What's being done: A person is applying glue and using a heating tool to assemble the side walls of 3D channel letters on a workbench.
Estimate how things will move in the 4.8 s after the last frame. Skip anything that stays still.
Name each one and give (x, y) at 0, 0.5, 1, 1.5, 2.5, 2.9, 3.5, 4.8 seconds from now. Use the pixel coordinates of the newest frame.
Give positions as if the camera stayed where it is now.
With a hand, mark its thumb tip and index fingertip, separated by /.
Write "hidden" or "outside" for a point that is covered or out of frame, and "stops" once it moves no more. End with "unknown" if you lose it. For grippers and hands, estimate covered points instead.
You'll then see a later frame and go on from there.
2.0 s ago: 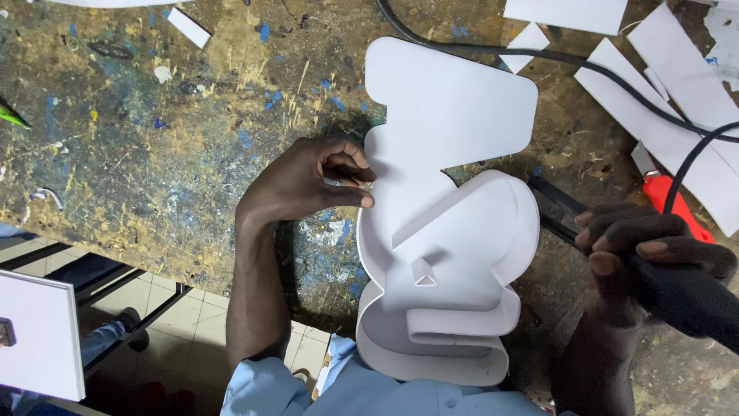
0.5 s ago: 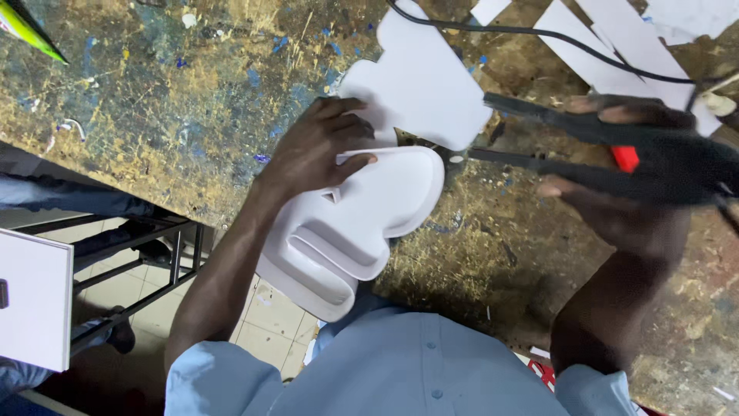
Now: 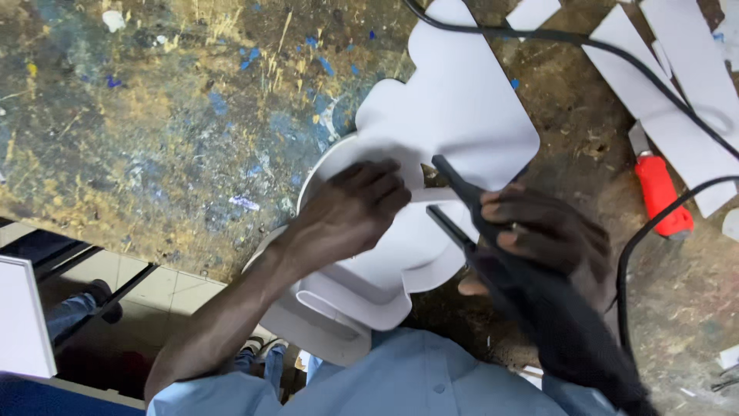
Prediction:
white 3D channel letter piece: (398, 191) (392, 180) (391, 181) (390, 186) (373, 210) (373, 211) (374, 203) (377, 189)
black corded flat-iron heating tool: (537, 295) (502, 272) (500, 284) (494, 280) (474, 258) (486, 271) (490, 264) (469, 251)
left hand: (390, 202)/(398, 198) (389, 198)/(395, 201) (383, 198)/(395, 201) (384, 210)/(399, 205) (424, 202)/(408, 192) (425, 198)/(415, 176) (423, 209)/(413, 192) (421, 211)/(413, 207)
right hand: (453, 279)/(507, 242) (451, 276)/(494, 244) (455, 277)/(484, 251) (445, 274)/(467, 241) (423, 277)/(437, 217) (455, 304)/(479, 236) (458, 295)/(485, 246) (487, 312)/(482, 266)

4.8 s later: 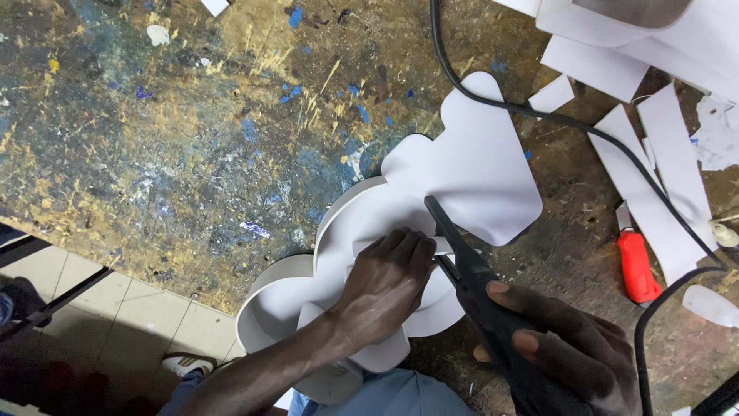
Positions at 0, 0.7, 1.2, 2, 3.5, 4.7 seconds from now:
white 3D channel letter piece: (393, 237) (386, 250) (377, 264) (382, 275) (378, 260) (376, 261)
black corded flat-iron heating tool: (502, 324) (510, 301) (509, 320) (517, 315) (522, 306) (509, 268)
left hand: (434, 264)/(426, 259) (428, 253)/(425, 243) (433, 250)/(433, 235) (434, 263)/(438, 246) (405, 252)/(439, 226) (403, 256)/(438, 226)
right hand: (515, 385)/(519, 343) (473, 354)/(516, 302) outside/(526, 348) (481, 402)/(556, 351) (483, 384)/(588, 339) (485, 339)/(572, 292)

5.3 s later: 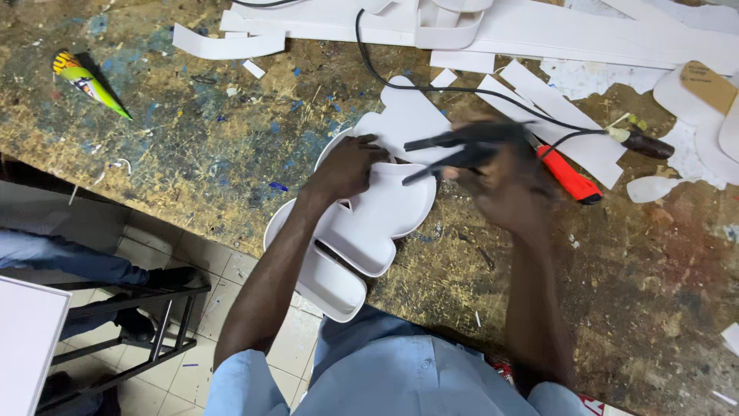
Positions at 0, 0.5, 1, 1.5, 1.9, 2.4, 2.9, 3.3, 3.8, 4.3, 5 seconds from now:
white 3D channel letter piece: (364, 202) (367, 203) (369, 198) (424, 220) (424, 216) (417, 212) (419, 218) (418, 217) (407, 195) (393, 175) (394, 181)
black corded flat-iron heating tool: (473, 146) (536, 147) (511, 160) stops
left hand: (367, 173)/(390, 165) (363, 168)/(385, 163) (362, 168)/(382, 158) (377, 210)/(382, 193) (380, 206)/(386, 195) (363, 222)/(358, 226) (360, 236)/(350, 248) (359, 229)/(341, 224) (358, 211)/(365, 202) (356, 181)/(358, 188) (366, 186)/(375, 187)
right hand: (463, 155)/(497, 113) (528, 165)/(528, 156) (428, 207)/(435, 169) (437, 153)/(412, 134) (444, 159)/(419, 144) (358, 213)/(365, 209) (364, 214)/(373, 216) (359, 213)/(357, 207) (384, 180)/(396, 144) (400, 169)/(385, 158) (393, 172)/(388, 160)

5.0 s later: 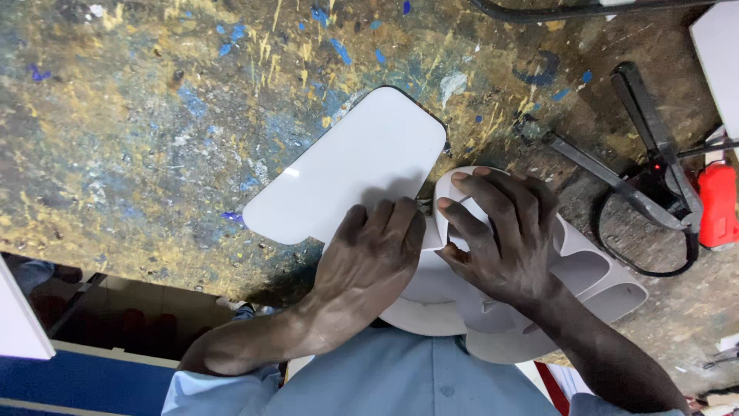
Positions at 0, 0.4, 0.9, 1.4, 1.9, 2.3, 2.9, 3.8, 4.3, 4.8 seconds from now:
white 3D channel letter piece: (448, 245) (458, 253) (473, 282) (480, 299) (467, 254) (462, 259) (466, 265) (467, 277) (468, 264) (469, 261)
small translucent glue bottle: outside outside outside outside outside (606, 278) (481, 272) (482, 273) (496, 270) (527, 285)
left hand: (393, 227)/(407, 229) (393, 232)/(418, 210) (401, 238)/(431, 204) (424, 248)/(441, 220) (423, 242)/(430, 213) (422, 239)/(431, 208) (430, 242)/(443, 215) (434, 253)/(447, 226) (428, 242)/(440, 215) (426, 237)/(436, 213)
right hand: (449, 228)/(443, 203) (448, 227)/(446, 202) (435, 244)/(458, 207) (512, 316)/(541, 289) outside (609, 299)/(647, 272) (472, 284)/(488, 275) (471, 284)/(490, 274) (482, 279)/(502, 270) (513, 289)/(541, 282)

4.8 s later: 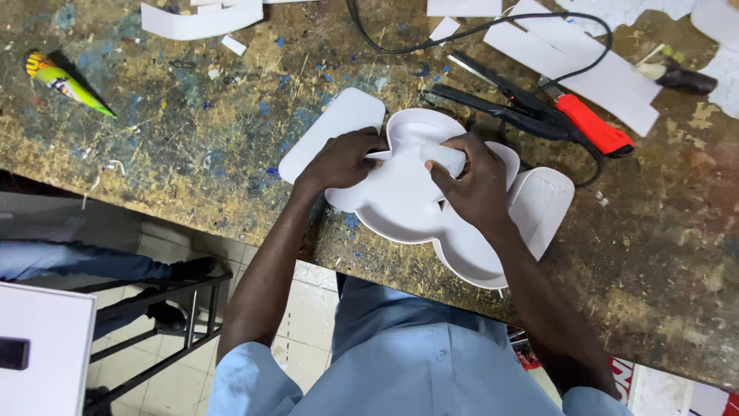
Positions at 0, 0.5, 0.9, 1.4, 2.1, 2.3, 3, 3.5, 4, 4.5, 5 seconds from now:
white 3D channel letter piece: (423, 188) (417, 187) (420, 190) (418, 185) (422, 187) (420, 187) (417, 186) (415, 184) (410, 174) (400, 164) (398, 165)
small translucent glue bottle: (442, 158) (413, 92) (390, 71) stops
dark brown spray bottle: (682, 79) (682, 79) (682, 79) (668, 81) (433, 158) (423, 162) (437, 52) (386, 62) stops
left hand: (383, 161)/(389, 153) (382, 160)/(390, 148) (386, 163)/(389, 151) (386, 161)/(390, 148) (377, 162)/(392, 148) (375, 163)/(390, 148) (368, 164)/(386, 155) (377, 163)/(392, 151) (359, 170)/(362, 159) (359, 176)/(367, 169) (363, 180)/(369, 173)
right hand: (434, 162)/(446, 150) (407, 101)/(408, 77) (433, 66)/(436, 6) (634, 84)/(648, 60) (410, 153)/(420, 174) (397, 155)/(416, 172) (438, 17)/(426, 32) (387, 159)/(385, 144) (390, 152)/(393, 154) (388, 149)/(392, 155) (393, 157)/(396, 155)

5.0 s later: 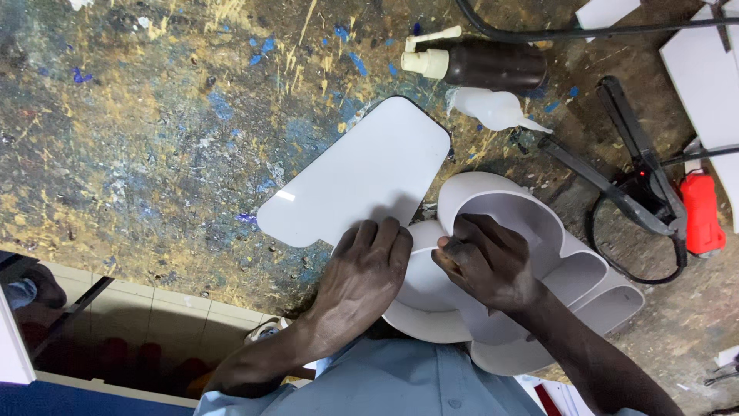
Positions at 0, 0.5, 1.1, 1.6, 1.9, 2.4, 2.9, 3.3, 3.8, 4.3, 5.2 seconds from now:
white 3D channel letter piece: (450, 254) (450, 252) (449, 249) (450, 251) (451, 251) (463, 268) (474, 281) (472, 275) (470, 271) (455, 245) (447, 238)
left hand: (390, 250)/(401, 241) (387, 252)/(401, 243) (391, 258)/(401, 240) (393, 260)/(400, 243) (393, 253)/(401, 240) (389, 247)/(401, 222) (383, 249)/(398, 219) (386, 241)/(399, 215) (398, 255)/(401, 235) (400, 258)/(397, 248) (404, 247)/(394, 236)
right hand: (445, 239)/(454, 249) (445, 239)/(459, 253) (443, 236)/(457, 249) (439, 236)/(452, 247) (442, 233)/(449, 242) (443, 245)/(444, 260) (445, 256)/(446, 253) (439, 243)/(449, 243) (435, 235)/(447, 233) (446, 226)/(449, 244) (437, 233)/(441, 230)

